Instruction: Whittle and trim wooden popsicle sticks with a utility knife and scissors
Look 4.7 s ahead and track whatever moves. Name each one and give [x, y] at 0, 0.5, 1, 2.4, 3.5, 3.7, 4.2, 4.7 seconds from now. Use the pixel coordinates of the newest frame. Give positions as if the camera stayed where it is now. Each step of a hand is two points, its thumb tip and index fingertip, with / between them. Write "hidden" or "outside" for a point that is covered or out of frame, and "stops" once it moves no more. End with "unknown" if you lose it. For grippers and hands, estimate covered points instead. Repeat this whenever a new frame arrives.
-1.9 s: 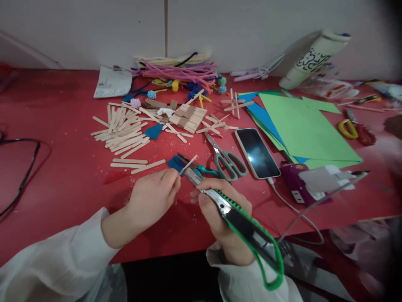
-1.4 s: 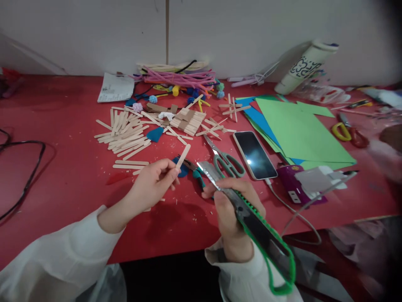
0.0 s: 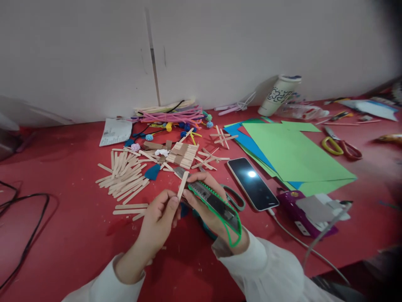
green utility knife: [210, 200] [216, 195] [216, 196] [216, 207] [226, 236] [226, 238] [226, 236] [222, 235]
wooden popsicle stick: [180, 191] [182, 198] [181, 197] [180, 196] [173, 195] [174, 197] [172, 194] [173, 193]
left hand: [181, 196]/[177, 208] [177, 204]/[179, 213] [180, 199]/[179, 209] [179, 201]/[179, 211] [168, 198]/[170, 205] [169, 199]/[171, 206] [168, 197]/[170, 204] [173, 200]/[172, 203]
right hand: [186, 192]/[190, 185] [187, 192]/[193, 186] [187, 192]/[193, 187] [184, 194]/[193, 189] [201, 221]/[190, 215] [201, 221]/[190, 217] [199, 220]/[190, 212] [196, 213]/[192, 203]

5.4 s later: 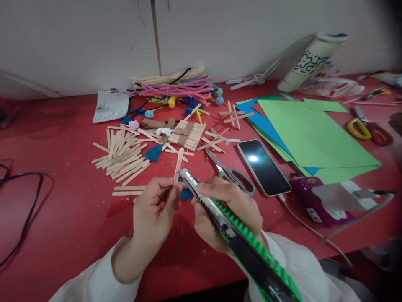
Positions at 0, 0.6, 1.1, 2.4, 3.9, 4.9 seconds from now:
green utility knife: [231, 228] [231, 227] [239, 214] [226, 218] hidden [241, 262]
wooden popsicle stick: [176, 176] [175, 174] [177, 176] [176, 175] [175, 180] [184, 221]
left hand: [177, 188]/[179, 187] [176, 183]/[176, 185] [178, 182]/[177, 185] [180, 181]/[177, 185] [173, 186]/[170, 193] [177, 225]/[176, 225]
right hand: [199, 202]/[198, 193] [197, 201]/[195, 193] [200, 194]/[201, 188] [195, 196]/[195, 190] unknown

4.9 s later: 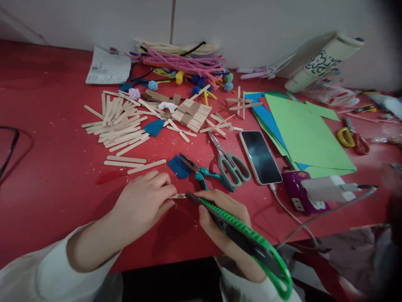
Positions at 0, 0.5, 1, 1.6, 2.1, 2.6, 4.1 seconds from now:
green utility knife: [236, 232] [230, 231] [224, 226] [217, 224] [211, 225] [235, 229] [231, 222]
right hand: [203, 205]/[195, 199] [204, 209]/[195, 202] [202, 206]/[193, 200] [197, 203]/[184, 197] [193, 203]/[180, 198] [205, 204]/[197, 198] [203, 198]/[194, 197]

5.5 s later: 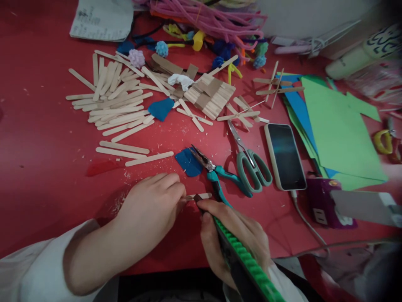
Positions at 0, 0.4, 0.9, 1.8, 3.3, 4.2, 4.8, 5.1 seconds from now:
green utility knife: [236, 252] [234, 249] [268, 250] [263, 283] [242, 278] hidden [201, 229] [193, 216]
wooden popsicle stick: [190, 198] [190, 198] [189, 198] [191, 201] [192, 201] [198, 168] [181, 152] [184, 156]
left hand: [175, 195]/[175, 204] [171, 196]/[176, 204] [178, 196]/[177, 200] [179, 200]/[179, 203] [169, 198]/[177, 206] [203, 177]/[197, 168] [179, 156]/[171, 160] [180, 160]/[172, 168]
right hand: [210, 216]/[197, 209] [208, 216]/[195, 207] [217, 207]/[207, 205] [217, 223]/[206, 218] [205, 222]/[193, 219] [294, 174]/[278, 156] [194, 190]/[178, 175] [227, 175]/[224, 166]

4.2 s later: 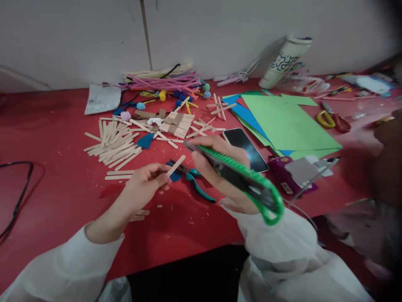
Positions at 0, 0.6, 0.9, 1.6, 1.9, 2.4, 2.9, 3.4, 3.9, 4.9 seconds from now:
green utility knife: [234, 173] [179, 206] [173, 202] stops
wooden popsicle stick: [171, 171] [158, 163] [159, 165] [159, 164] [156, 163] [158, 163] [158, 163] [160, 167] [163, 168] [162, 172]
gray-green handled scissors: [215, 160] [215, 160] [212, 156] [231, 156] [210, 220] [193, 221] [190, 222] [191, 222] [196, 223] [197, 220]
left hand: [173, 175]/[173, 172] [157, 166]/[154, 170] [157, 168]/[154, 174] [158, 167]/[156, 170] [155, 165]/[155, 168] [155, 166]/[155, 168] [155, 168]/[156, 169] [156, 171]/[159, 171] [160, 172]/[160, 175] [157, 176]/[159, 180]
right hand: [196, 155]/[189, 150] [177, 189]/[163, 181] [197, 173]/[195, 168] [222, 165]/[220, 159] [227, 240]/[194, 210] [207, 232]/[177, 220] [212, 218]/[178, 239] [210, 211]/[174, 231] [190, 228]/[184, 215] [190, 230]/[195, 230]

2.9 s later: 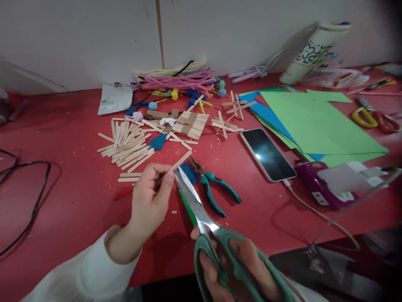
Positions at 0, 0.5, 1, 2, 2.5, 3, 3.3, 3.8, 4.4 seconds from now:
wooden popsicle stick: [175, 167] [176, 171] [179, 172] [178, 177] [179, 178] [179, 177] [174, 168] [172, 169] [191, 187]
gray-green handled scissors: [212, 235] [213, 236] [219, 237] [224, 236] [225, 236] [225, 235] [230, 217] [231, 169] [239, 167]
left hand: [171, 172]/[172, 174] [172, 176]/[175, 176] [176, 176]/[176, 179] [173, 181]/[175, 185] [173, 182]/[176, 186] [174, 181]/[176, 185] [172, 172]/[171, 177] [172, 171]/[168, 178] [189, 187]/[181, 195]
right hand: [241, 235]/[199, 255] [236, 225]/[194, 244] [216, 246]/[202, 225] [219, 252]/[219, 246] [223, 249]/[228, 251] [217, 246]/[218, 245] [223, 223]/[220, 211] [239, 175]/[240, 166] [198, 182]/[195, 184]

